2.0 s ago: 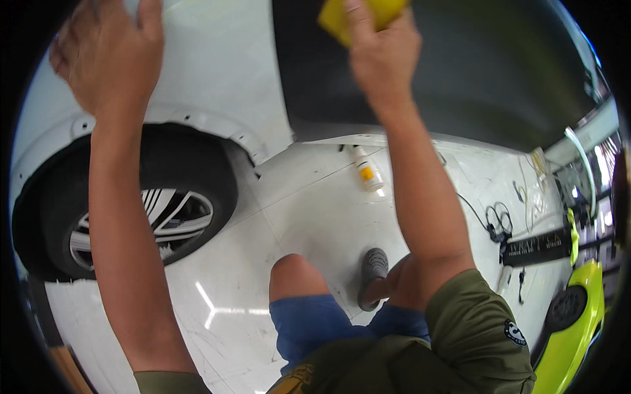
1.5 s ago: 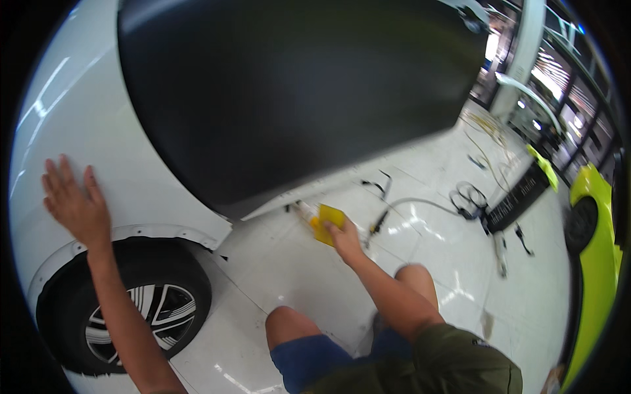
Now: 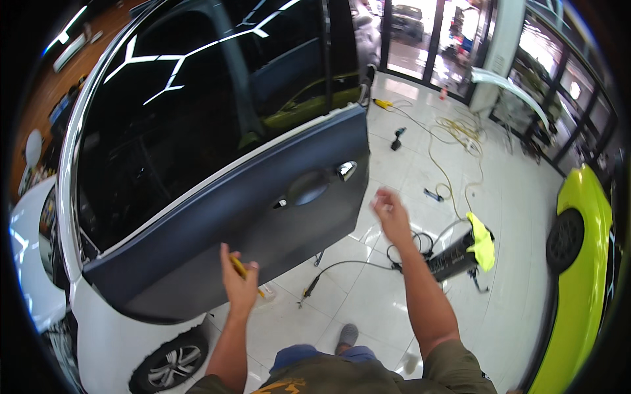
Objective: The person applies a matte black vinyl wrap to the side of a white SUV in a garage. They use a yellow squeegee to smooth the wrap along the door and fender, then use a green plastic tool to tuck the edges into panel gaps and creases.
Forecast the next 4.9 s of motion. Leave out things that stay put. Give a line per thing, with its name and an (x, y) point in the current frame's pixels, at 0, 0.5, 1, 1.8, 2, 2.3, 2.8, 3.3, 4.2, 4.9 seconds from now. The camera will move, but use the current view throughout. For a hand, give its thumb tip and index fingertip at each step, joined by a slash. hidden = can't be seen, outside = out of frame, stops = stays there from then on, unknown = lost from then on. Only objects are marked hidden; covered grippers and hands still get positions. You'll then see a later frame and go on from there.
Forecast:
yellow squeegee: (242, 270) (223, 252) (221, 234) (278, 309) (280, 330) (244, 348) (148, 341) (110, 297) (122, 306) (120, 309)
matte black front car door: (242, 207) (253, 195) (207, 183) (184, 210) stops
left hand: (253, 265)/(230, 247) (233, 238)/(197, 241) (230, 226)/(202, 230) (281, 292)/(266, 308) (268, 316)/(267, 330) (229, 351)/(230, 350) (149, 342)/(141, 336) (115, 331)/(112, 320) (109, 338)/(109, 329) (105, 336)/(108, 327)
right hand: (368, 207)/(376, 194) (359, 149)/(355, 147) (285, 109)/(284, 111) (293, 102)/(294, 105) (292, 191)/(292, 192) (244, 351)/(235, 348) (159, 351)/(144, 335) (109, 300)/(108, 289) (124, 313)/(121, 300) (122, 316)/(118, 302)

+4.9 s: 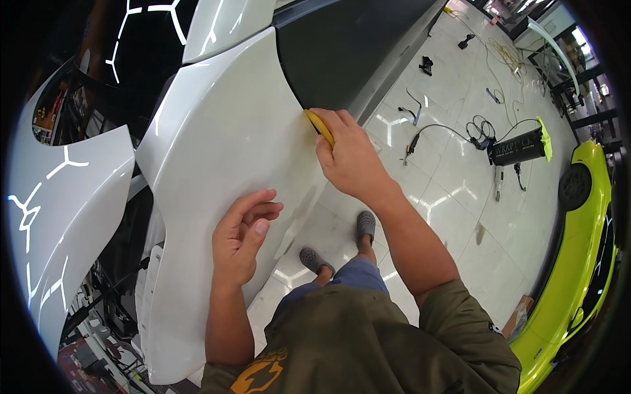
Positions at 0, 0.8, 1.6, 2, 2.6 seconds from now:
yellow squeegee: (319, 127) (320, 182) (323, 190) (342, 176) (338, 165)
left hand: (264, 220)/(266, 191) (246, 236)/(246, 204) (248, 254)/(234, 216) (221, 244)/(196, 231) (237, 228)/(210, 216)
right hand: (323, 143)/(316, 112) (316, 197)/(319, 162) (321, 205)/(322, 171) (336, 184)/(335, 161) (337, 171)/(334, 159)

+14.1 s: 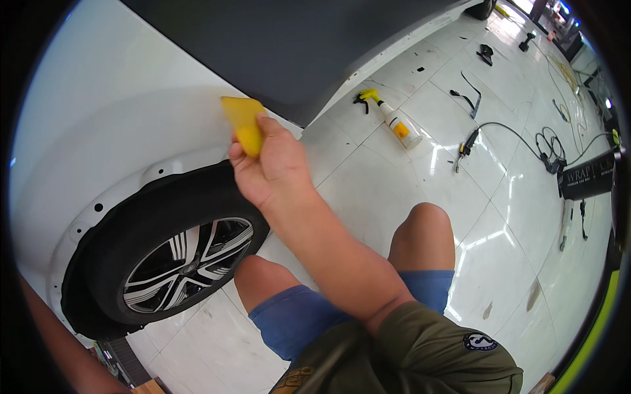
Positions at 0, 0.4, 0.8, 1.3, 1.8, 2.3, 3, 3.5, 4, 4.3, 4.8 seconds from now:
yellow squeegee: (245, 123) (278, 193) hidden hidden hidden hidden hidden hidden hidden hidden hidden
right hand: (263, 113)/(247, 113) (291, 185)/(292, 169) (424, 386)/(411, 363) (525, 354)/(521, 348) (567, 299)/(560, 299) (564, 275)/(556, 264) (564, 360)/(557, 359) (575, 320)/(568, 321) unknown

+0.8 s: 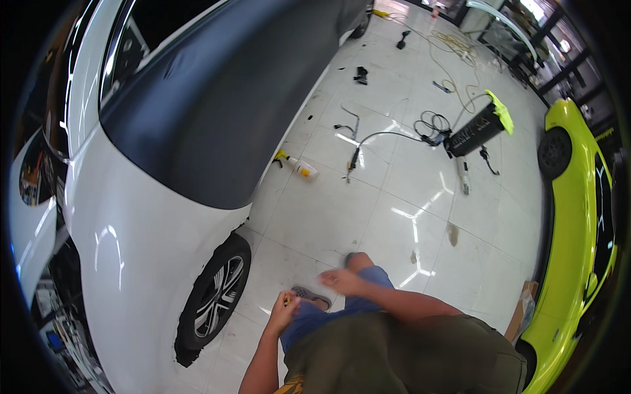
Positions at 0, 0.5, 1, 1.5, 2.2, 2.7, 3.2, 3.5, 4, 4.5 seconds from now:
left hand: (294, 300)/(289, 296) (314, 340)/(308, 344) (331, 315)/(329, 317) (328, 312)/(324, 312) (342, 310)/(338, 311) (355, 321)/(350, 316) (324, 322)/(319, 312) (343, 279)/(342, 268) (439, 246)/(438, 238) (448, 234)/(445, 232)
right hand: (323, 281)/(323, 280) (413, 269)/(414, 267) (431, 231)/(431, 232) (397, 225)/(397, 220) (455, 264)/(453, 266) (420, 242)/(420, 244) (426, 265)/(428, 264) (399, 275)/(395, 272) (448, 276)/(443, 270) (452, 264)/(449, 263)

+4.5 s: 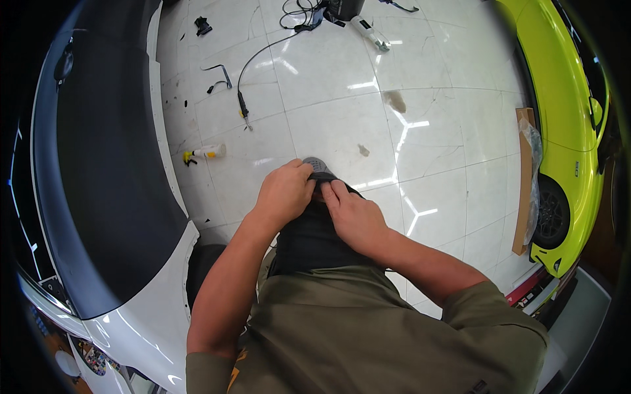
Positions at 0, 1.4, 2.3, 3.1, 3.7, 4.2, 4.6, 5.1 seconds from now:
green plastic tucking tool: hidden (351, 185) hidden (205, 208) (187, 217) stops
left hand: (309, 182)/(308, 178) (297, 326)/(297, 322) (358, 318)/(358, 314) (226, 259)/(226, 256) (194, 219)/(189, 221) stops
right hand: (335, 215)/(334, 211) (375, 197)/(360, 181) (305, 198)/(306, 194) (207, 206)/(204, 206) (188, 211)/(187, 211) stops

